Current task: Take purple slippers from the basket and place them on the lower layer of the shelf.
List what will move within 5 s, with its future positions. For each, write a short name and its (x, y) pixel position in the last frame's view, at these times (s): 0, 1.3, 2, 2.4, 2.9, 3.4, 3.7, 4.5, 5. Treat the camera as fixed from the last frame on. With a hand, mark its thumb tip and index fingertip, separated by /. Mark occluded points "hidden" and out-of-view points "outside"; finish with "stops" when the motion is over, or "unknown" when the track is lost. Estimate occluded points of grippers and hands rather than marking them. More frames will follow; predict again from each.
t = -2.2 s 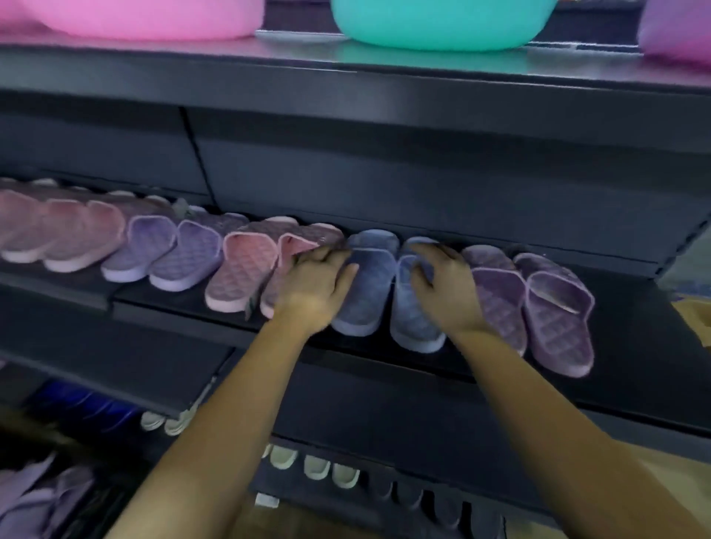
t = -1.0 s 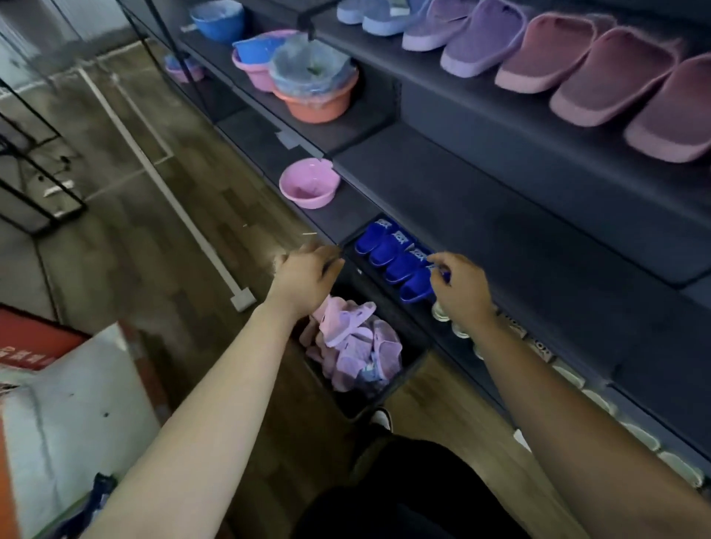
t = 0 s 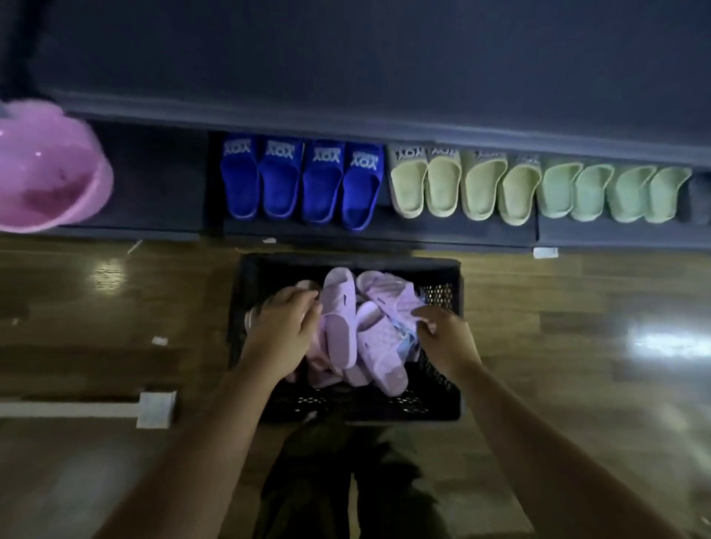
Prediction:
pair of purple quilted slippers: (387, 328) (386, 322) (388, 322) (400, 331) (417, 335) (415, 327) (411, 324) (423, 324) (480, 249)
pair of purple quilted slippers with barcode tag: (341, 319) (341, 319) (341, 319) (344, 320) (339, 324) (330, 350) (338, 343) (313, 339) (271, 293)
left hand: (316, 304)/(317, 294) (309, 308)/(310, 303) (312, 304)/(314, 299) (344, 296)/(342, 280) (345, 299)/(342, 292) (349, 324)/(336, 324) (348, 349)/(350, 326) (333, 313)/(330, 312) (277, 239)/(277, 237)
right hand: (420, 324)/(411, 314) (377, 335)/(376, 312) (382, 331)/(373, 320) (389, 326)/(393, 320) (415, 331)/(422, 330) (418, 315)/(416, 313) (413, 313)/(411, 312) (428, 308)/(430, 312) (518, 217)/(504, 228)

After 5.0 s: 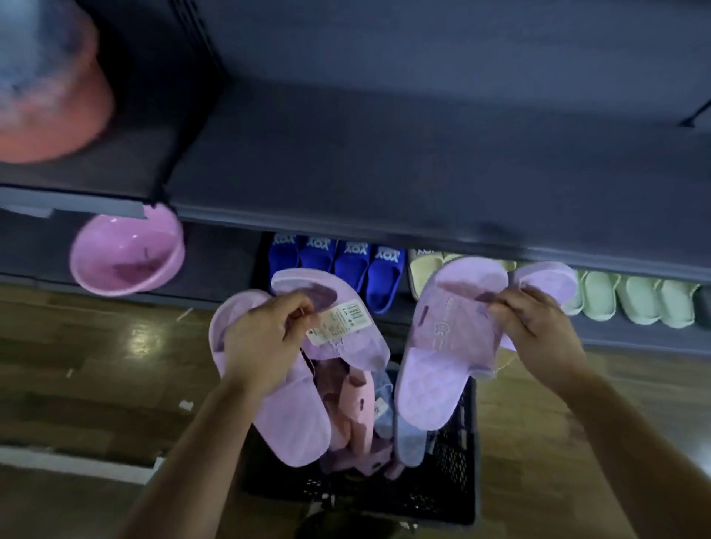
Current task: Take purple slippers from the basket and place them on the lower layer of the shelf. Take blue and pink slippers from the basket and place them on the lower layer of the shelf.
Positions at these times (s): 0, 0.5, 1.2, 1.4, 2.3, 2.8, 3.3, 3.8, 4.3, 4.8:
pair of purple quilted slippers: (469, 331) (420, 209) (402, 190) (376, 163) (370, 165) (404, 181) (372, 154) (363, 160) (363, 160) hidden
pair of purple quilted slippers with barcode tag: (300, 356) (228, 216) (264, 173) (255, 170) (260, 139) (249, 146) (249, 146) (249, 146) (249, 146) hidden
left hand: (311, 312)/(311, 310) (237, 144)/(249, 151) (250, 93)/(255, 100) (218, 107)/(222, 94) (242, 169)/(218, 116) (372, 241)/(367, 204) (336, 202)/(327, 168) (335, 215)/(331, 184) (311, 392)/(312, 381) (296, 407)/(299, 399)
right hand: (495, 307)/(487, 316) (429, 139)/(436, 158) (397, 129)/(410, 126) (340, 127)/(344, 132) (266, 168)/(278, 143) (400, 243)/(422, 230) (378, 203)/(392, 191) (414, 229)/(418, 212) (425, 378)/(424, 368) (349, 404)/(347, 381)

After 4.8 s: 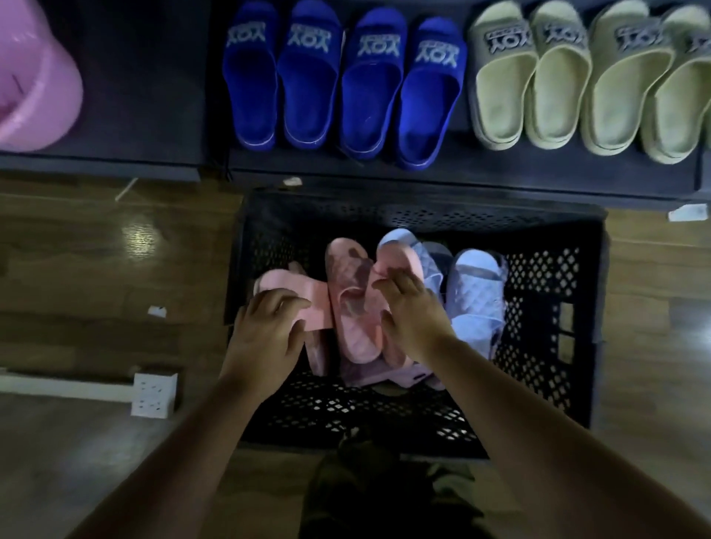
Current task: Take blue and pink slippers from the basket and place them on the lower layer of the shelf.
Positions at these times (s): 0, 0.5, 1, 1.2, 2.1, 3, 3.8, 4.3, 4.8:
pair of pink quilted slippers: (375, 300) (442, 303) (424, 321) (401, 307) (408, 301) (403, 308) (621, 245) (686, 232) (648, 228)
pair of blue quilted slippers with tag: (416, 258) (416, 258) (416, 258) (416, 258) (416, 258) hidden (416, 304) (425, 302) (430, 316)
left hand: (299, 323)/(303, 308) (289, 306)/(295, 285) (345, 315)/(342, 301) (317, 311)/(318, 297) (387, 310)/(354, 294) (367, 327)/(371, 292) (423, 281)/(420, 262) (447, 254)/(446, 251) (485, 294)/(478, 285)
right hand: (385, 309)/(378, 275) (481, 302)/(505, 273) (461, 320)/(468, 297) (433, 302)/(418, 279) (429, 284)/(437, 264) (405, 284)/(399, 274) (661, 260)/(646, 250) outside (709, 224)/(691, 222)

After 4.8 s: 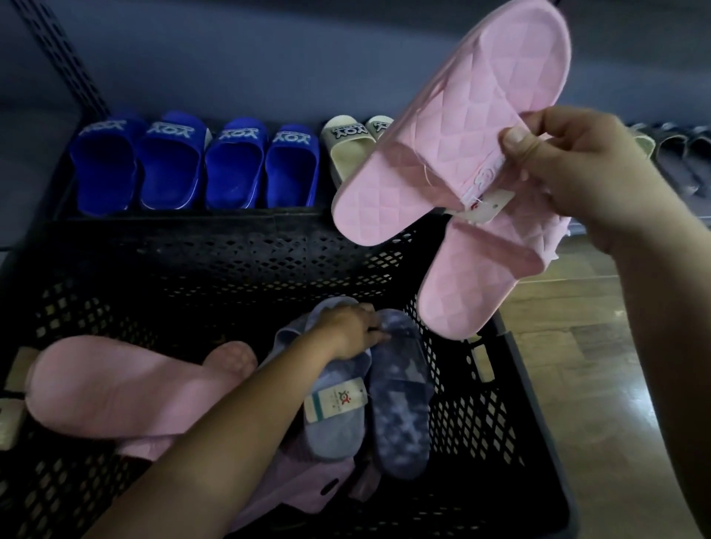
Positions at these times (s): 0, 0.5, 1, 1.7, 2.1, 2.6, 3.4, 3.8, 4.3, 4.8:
pair of pink quilted slippers: (478, 178) (429, 153) hidden outside outside outside outside outside outside outside
pair of blue quilted slippers with tag: (328, 378) (297, 366) hidden outside outside outside outside outside stops
left hand: (386, 335)/(380, 332) (320, 303)/(320, 313) unknown
right hand: (506, 127)/(497, 143) (450, 95)/(457, 122) unknown

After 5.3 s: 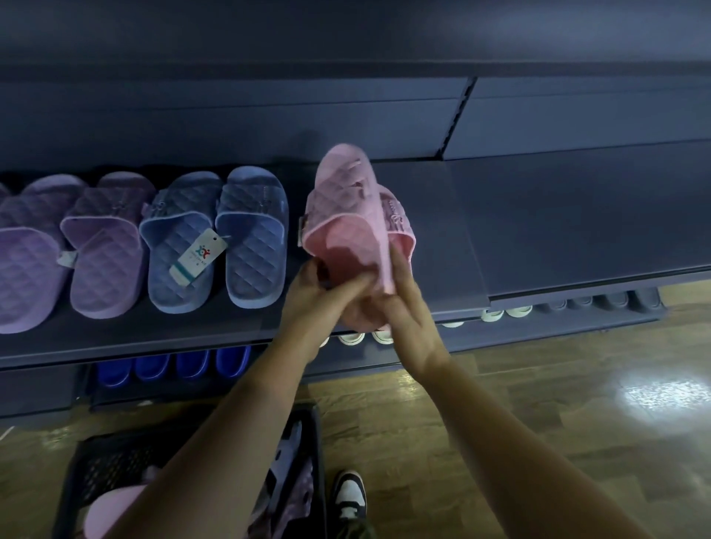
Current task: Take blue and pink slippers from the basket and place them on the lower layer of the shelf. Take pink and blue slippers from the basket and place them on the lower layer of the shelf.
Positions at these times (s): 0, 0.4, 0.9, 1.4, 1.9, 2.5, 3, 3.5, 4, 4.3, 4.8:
pair of pink quilted slippers: (355, 233) (363, 239) (372, 291) (396, 260) (368, 247) (363, 236) (356, 231) (367, 239) (367, 239) hidden hidden
left hand: (372, 272)/(349, 255) (348, 265)/(342, 252) (318, 313)/(336, 301) (301, 271)/(315, 264) (316, 263)/(293, 243) (353, 304)/(312, 251) (341, 296)/(314, 252) (183, 432)/(198, 404) (122, 531)/(135, 503) (162, 504)/(172, 485) (172, 476)/(178, 461)
right hand: (373, 289)/(385, 241) (401, 295)/(386, 267) (419, 303)/(414, 294) (486, 268)/(475, 268) (428, 283)/(433, 276) (391, 301)/(402, 270) (388, 296)/(400, 267) (290, 417)/(289, 390) (243, 509)/(247, 487) (262, 483)/(263, 469) (270, 455)/(277, 436)

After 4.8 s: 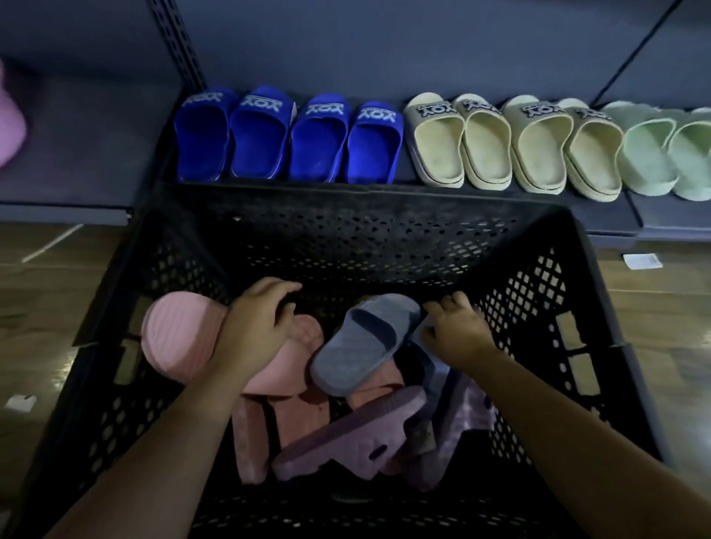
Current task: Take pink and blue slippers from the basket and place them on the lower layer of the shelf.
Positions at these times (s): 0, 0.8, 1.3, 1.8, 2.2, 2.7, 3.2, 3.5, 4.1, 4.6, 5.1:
pair of pink quilted slippers: (228, 350) (228, 350) (234, 364) (245, 352) (271, 382) (282, 396) (280, 394) (277, 396) (166, 187) hidden hidden
pair of blue quilted slippers: (383, 347) (389, 344) (399, 343) (419, 325) (416, 330) (415, 341) (412, 342) (409, 343) (502, 283) outside outside
left hand: (288, 304)/(298, 285) (286, 313)/(294, 294) (245, 332)/(234, 304) (252, 318)/(231, 292) (297, 381)/(275, 314) (306, 337)/(297, 304) (294, 372)/(290, 363) (287, 384)/(308, 378) (211, 184)/(232, 154) unknown
right hand: (424, 326)/(430, 305) (390, 311)/(404, 319) (403, 327)/(416, 330) (447, 307)/(461, 312) (443, 307)/(466, 316) (428, 328)/(449, 333) (433, 325)/(433, 320) (431, 329)/(423, 325) (634, 211)/(641, 192) unknown

